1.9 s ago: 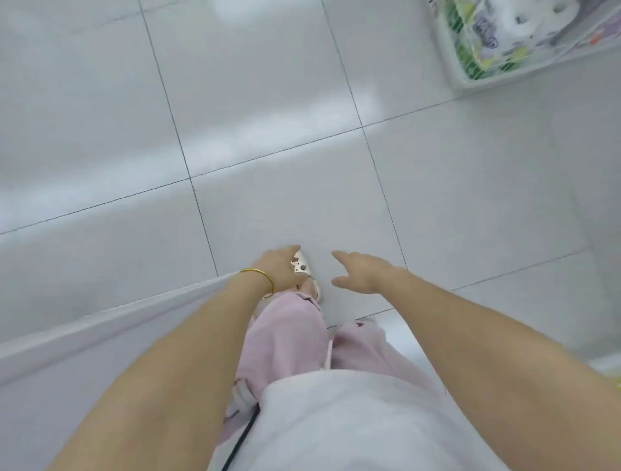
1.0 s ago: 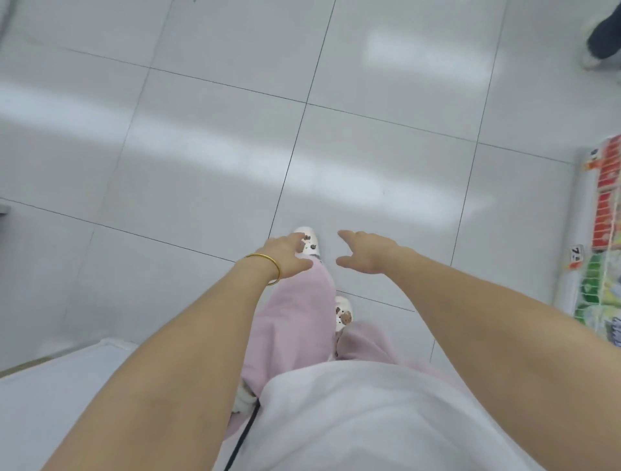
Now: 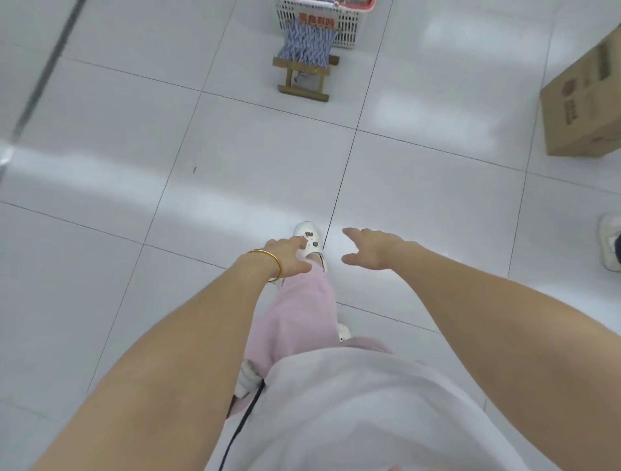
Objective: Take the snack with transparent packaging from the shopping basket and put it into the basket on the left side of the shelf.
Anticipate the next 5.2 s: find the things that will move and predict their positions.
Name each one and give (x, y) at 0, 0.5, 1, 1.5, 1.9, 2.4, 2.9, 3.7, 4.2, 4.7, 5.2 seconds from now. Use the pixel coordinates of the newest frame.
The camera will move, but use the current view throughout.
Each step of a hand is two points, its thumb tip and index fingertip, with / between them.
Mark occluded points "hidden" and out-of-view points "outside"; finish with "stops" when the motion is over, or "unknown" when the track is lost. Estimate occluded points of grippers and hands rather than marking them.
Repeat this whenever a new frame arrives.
left hand: (308, 263)/(304, 238) (295, 36)/(292, 29) outside outside outside outside outside outside outside outside outside
right hand: (343, 255)/(345, 228) (328, 36)/(334, 32) outside outside outside outside outside outside outside outside outside

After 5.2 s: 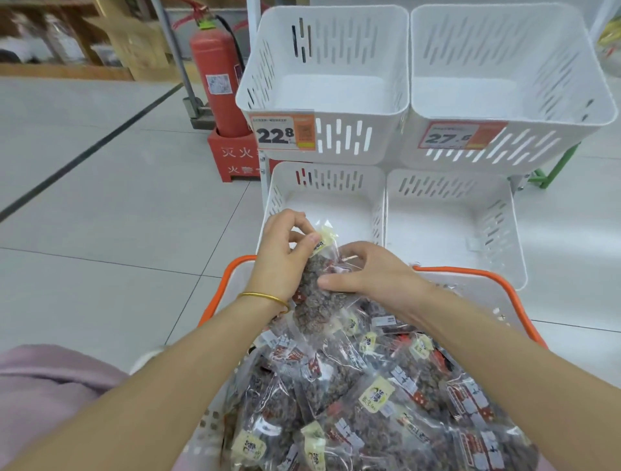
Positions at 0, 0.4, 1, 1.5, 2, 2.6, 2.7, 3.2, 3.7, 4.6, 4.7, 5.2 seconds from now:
clear snack packets with yellow labels: (322, 280) (307, 212) (291, 250) stops
clear snack packets with yellow labels: hidden (309, 359) (309, 359) (309, 359) (309, 359) (323, 351) (328, 347) (308, 215) (288, 239) stops
left hand: (315, 234)/(313, 233) (261, 249)/(247, 232) (274, 255)/(251, 225) (274, 259)/(253, 227) (303, 294)/(301, 269) (326, 303)/(327, 292) (336, 336)/(329, 292) (271, 229)/(249, 210) (278, 267)/(265, 262) (294, 273)/(283, 246) (329, 295)/(325, 274) (353, 326)/(355, 336)
right hand: (310, 280)/(330, 258) (309, 204)/(321, 190) (290, 256)/(291, 241) (296, 232)/(294, 231) (319, 334)/(329, 310) (320, 304)/(328, 303) (321, 301)/(327, 298) (312, 220)/(319, 199) (289, 242)/(288, 229) (369, 340)/(368, 321) (366, 350)/(377, 336) (379, 356)/(392, 351)

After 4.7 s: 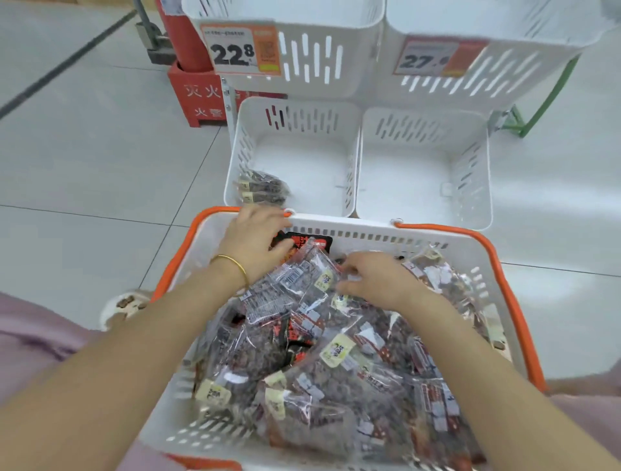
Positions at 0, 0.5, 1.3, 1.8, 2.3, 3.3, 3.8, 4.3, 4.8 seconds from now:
clear snack packets with yellow labels: (322, 303) (330, 293) (311, 208) (285, 147) (264, 168) (266, 163) stops
clear snack packets with yellow labels: hidden hidden hidden hidden hidden (401, 296) (401, 296) (397, 287) (382, 253)
left hand: (296, 234)/(293, 215) (320, 263)/(320, 272) (315, 218)/(292, 152) (252, 192)/(249, 175) (254, 195)/(252, 177) (368, 283)/(368, 260) (383, 315)/(376, 264) (377, 304)/(379, 273) (364, 231)/(357, 186)
right hand: (332, 285)/(344, 274) (343, 289)/(355, 283) (319, 215)/(318, 183) (287, 146)/(287, 126) (256, 170)/(263, 150) (407, 297)/(445, 257) (406, 292)/(464, 260) (415, 281)/(421, 258) (374, 265)/(393, 225)

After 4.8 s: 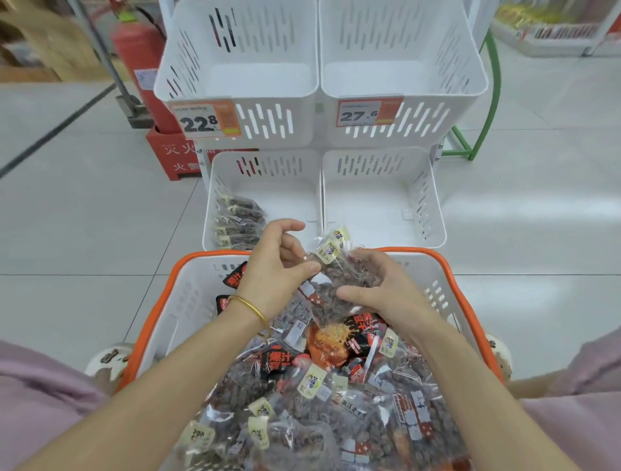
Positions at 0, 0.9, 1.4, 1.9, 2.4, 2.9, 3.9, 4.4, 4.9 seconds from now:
clear snack packets with yellow labels: (337, 277) (261, 180) (237, 189) stops
clear snack packets with yellow labels: hidden (308, 308) (308, 308) (308, 308) (311, 304) (322, 291) (304, 276) (297, 202) (282, 237)
left hand: (320, 260)/(307, 223) (223, 233)/(214, 212) (220, 232)/(217, 207) (223, 234)/(216, 209) (271, 312)/(268, 281) (270, 272)/(278, 271) (278, 278)/(275, 235) (234, 237)/(220, 215) (234, 234)/(230, 212)
right hand: (330, 288)/(345, 251) (268, 184)/(263, 162) (232, 188)/(235, 178) (314, 252)/(301, 238) (332, 297)/(327, 277) (360, 257)/(358, 264) (327, 237)/(315, 252) (289, 202)/(301, 177) (281, 241)/(276, 223)

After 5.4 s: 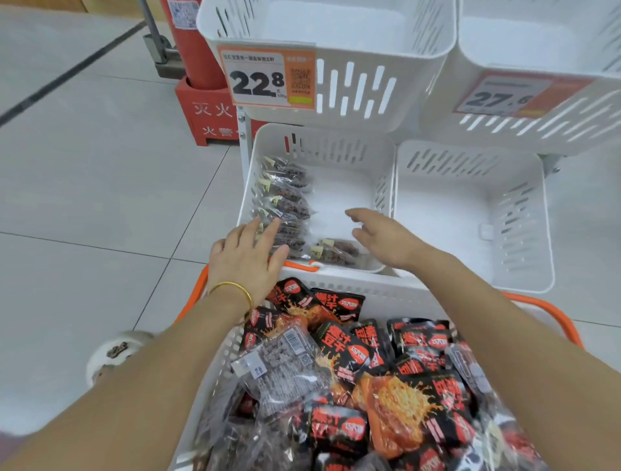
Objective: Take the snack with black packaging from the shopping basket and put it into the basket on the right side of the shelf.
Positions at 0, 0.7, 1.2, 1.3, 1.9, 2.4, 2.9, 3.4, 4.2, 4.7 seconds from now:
black and orange snack packets: (344, 345) (344, 345) (323, 325) (325, 327) (402, 288) (456, 217) (408, 265) (424, 274) stops
black and orange snack packets: (412, 408) (412, 408) (412, 408) (412, 408) (412, 408) (412, 408) (412, 408) (412, 408) (413, 428) (434, 394)
left hand: (282, 245)/(276, 215) (289, 341)/(290, 299) (286, 325)/(291, 286) (289, 323)/(292, 283) (388, 314)/(382, 277) (392, 269)/(380, 216) (392, 267)/(381, 228) (404, 271)/(394, 230) (400, 374)/(408, 327) (430, 415)/(416, 302)
right hand: (354, 227)/(346, 209) (339, 355)/(362, 342) (334, 319)/(342, 300) (336, 318)/(343, 296) (423, 275)/(419, 247) (476, 214)/(466, 201) (421, 265)/(407, 265) (493, 272)/(464, 262) (428, 428)/(450, 398) (463, 367)/(473, 332)

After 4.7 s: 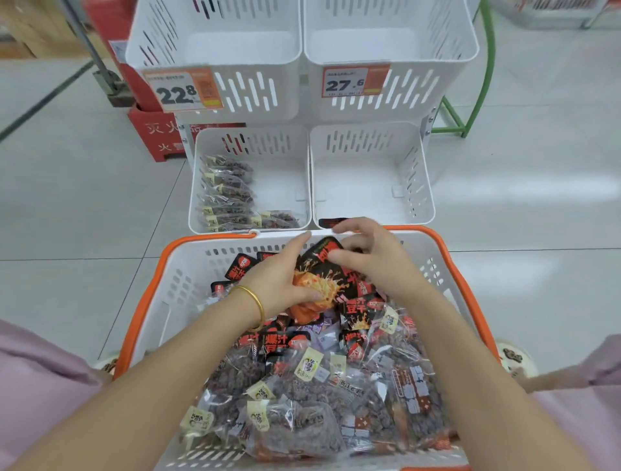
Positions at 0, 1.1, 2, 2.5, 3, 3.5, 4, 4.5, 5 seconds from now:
black and orange snack packets: (323, 280) (338, 202) (337, 213) stops
black and orange snack packets: hidden (294, 298) (294, 298) (284, 289) (305, 250) (310, 259) (352, 165) (333, 209) (333, 206)
left hand: (323, 295)/(309, 226) (303, 216)/(299, 187) (282, 220)/(278, 183) (261, 296)/(268, 250) (298, 243)/(292, 210) (301, 260)/(306, 209) (296, 211)/(285, 180) (303, 216)/(301, 191) (303, 217)/(301, 192)
right hand: (328, 251)/(333, 230) (349, 207)/(344, 197) (321, 254)/(310, 249) (287, 289)/(308, 294) (322, 225)/(320, 217) (319, 205)/(309, 228) (358, 170)/(357, 154) (347, 204)/(332, 204) (338, 192)/(337, 205)

